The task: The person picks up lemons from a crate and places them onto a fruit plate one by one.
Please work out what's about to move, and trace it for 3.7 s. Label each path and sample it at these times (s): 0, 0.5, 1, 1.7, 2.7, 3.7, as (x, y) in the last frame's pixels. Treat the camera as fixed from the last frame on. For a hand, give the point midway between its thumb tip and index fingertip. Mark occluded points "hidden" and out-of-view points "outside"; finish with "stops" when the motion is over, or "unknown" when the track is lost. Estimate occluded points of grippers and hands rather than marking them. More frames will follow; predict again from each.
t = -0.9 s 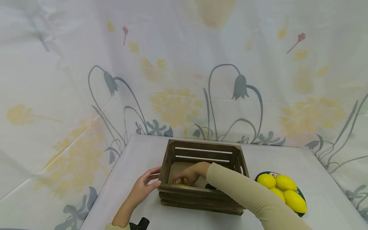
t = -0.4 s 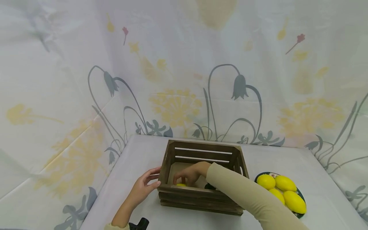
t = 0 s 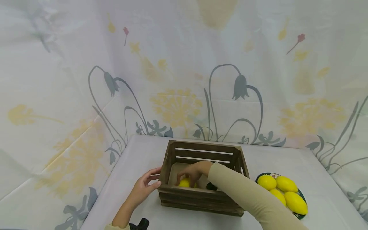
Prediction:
yellow lemon: (185, 184) (193, 175) (193, 155) (208, 144) (239, 147) (264, 168)
right hand: (188, 184) (195, 174) (194, 155) (210, 145) (241, 148) (266, 167)

